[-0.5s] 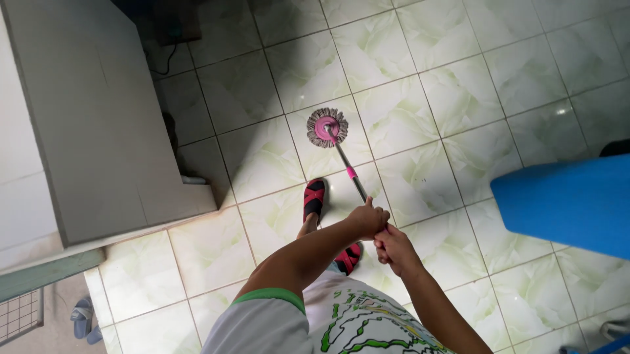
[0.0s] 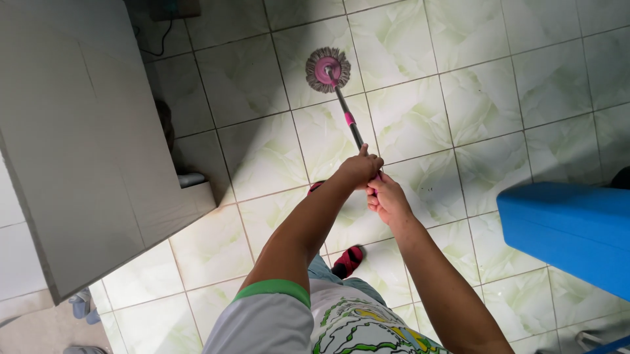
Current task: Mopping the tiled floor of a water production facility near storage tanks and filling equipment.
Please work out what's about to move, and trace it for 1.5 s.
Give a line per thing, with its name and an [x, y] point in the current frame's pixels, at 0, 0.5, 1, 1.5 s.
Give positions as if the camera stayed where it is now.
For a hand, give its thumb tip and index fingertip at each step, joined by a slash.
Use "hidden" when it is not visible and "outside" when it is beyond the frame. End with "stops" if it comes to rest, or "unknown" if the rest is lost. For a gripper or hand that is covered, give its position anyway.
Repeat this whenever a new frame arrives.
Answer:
pink spin mop with metal handle: [349, 119] [372, 170] [395, 210] [390, 106]
left hand: [368, 188]/[378, 168] [403, 234]/[405, 223] [422, 273]/[426, 258] [406, 172]/[413, 156]
right hand: [370, 184]/[371, 182] [405, 246]/[401, 238] [431, 290]/[427, 284] [411, 171]/[410, 163]

